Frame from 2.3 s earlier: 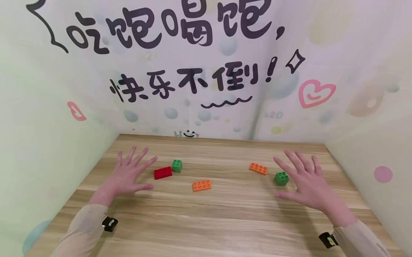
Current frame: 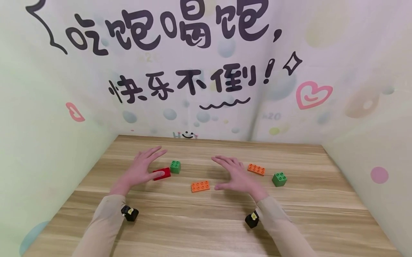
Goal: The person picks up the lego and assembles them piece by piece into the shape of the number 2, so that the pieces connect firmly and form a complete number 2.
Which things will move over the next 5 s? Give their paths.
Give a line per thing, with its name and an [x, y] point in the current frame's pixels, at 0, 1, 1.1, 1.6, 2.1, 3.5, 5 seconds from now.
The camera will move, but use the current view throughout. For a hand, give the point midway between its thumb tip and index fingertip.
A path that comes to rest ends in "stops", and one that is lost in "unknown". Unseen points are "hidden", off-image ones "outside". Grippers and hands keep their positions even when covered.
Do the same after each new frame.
flat orange lego plate: [200, 186] [200, 186] [200, 186] [200, 186] [202, 185] [212, 192] [217, 196]
left hand: [165, 161] [171, 162] [171, 162] [173, 163] [174, 164] stops
right hand: [213, 172] [202, 181] [202, 182] [202, 185] [203, 185] [214, 193] [223, 198]

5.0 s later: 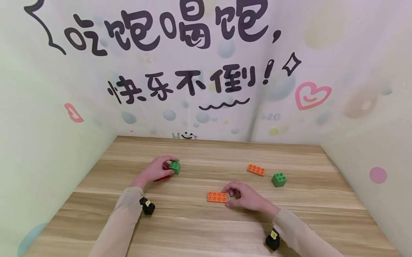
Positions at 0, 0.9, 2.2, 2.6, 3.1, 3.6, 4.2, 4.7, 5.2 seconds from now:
green square lego brick: [175, 168] [176, 167] [187, 171] [190, 173] [194, 175] [199, 177] [204, 182] [208, 186] [211, 190]
left hand: [176, 166] [178, 166] [188, 170] [190, 173] [194, 176] [199, 178] [204, 183] [209, 187] [211, 191]

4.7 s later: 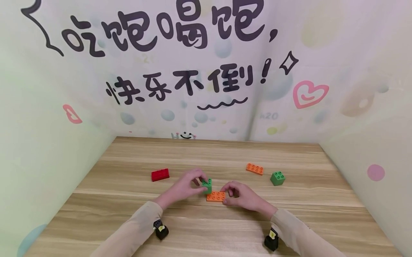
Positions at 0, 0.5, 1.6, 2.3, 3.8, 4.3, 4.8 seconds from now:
green square lego brick: [207, 186] [210, 189] [212, 191] stops
left hand: [208, 186] [210, 191] [212, 193] [210, 193] stops

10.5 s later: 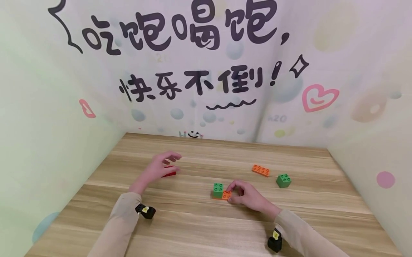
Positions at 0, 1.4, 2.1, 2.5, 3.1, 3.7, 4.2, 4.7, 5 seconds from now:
flat red lego plate: [169, 172] [169, 172] [167, 171] [167, 171] [167, 168] [171, 164] [174, 163] [182, 163] [186, 164]
left hand: [181, 164] [167, 165] [167, 170] [167, 171] [166, 167] [170, 164] [175, 163] [181, 163] [186, 164]

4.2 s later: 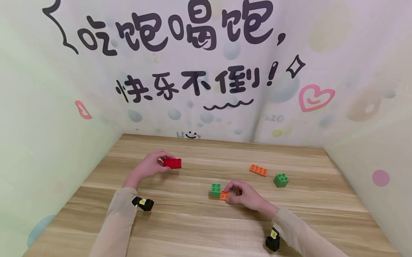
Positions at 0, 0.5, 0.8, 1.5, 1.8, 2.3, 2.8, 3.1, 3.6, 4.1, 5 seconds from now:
flat red lego plate: [172, 163] [179, 163] [184, 164] [195, 168] [202, 170] [211, 175] [216, 178] [218, 180] [220, 182] [221, 185] [221, 186]
left hand: [173, 164] [179, 164] [183, 165] [195, 168] [201, 171] [210, 175] [215, 178] [217, 180] [220, 182] [220, 186] [218, 182]

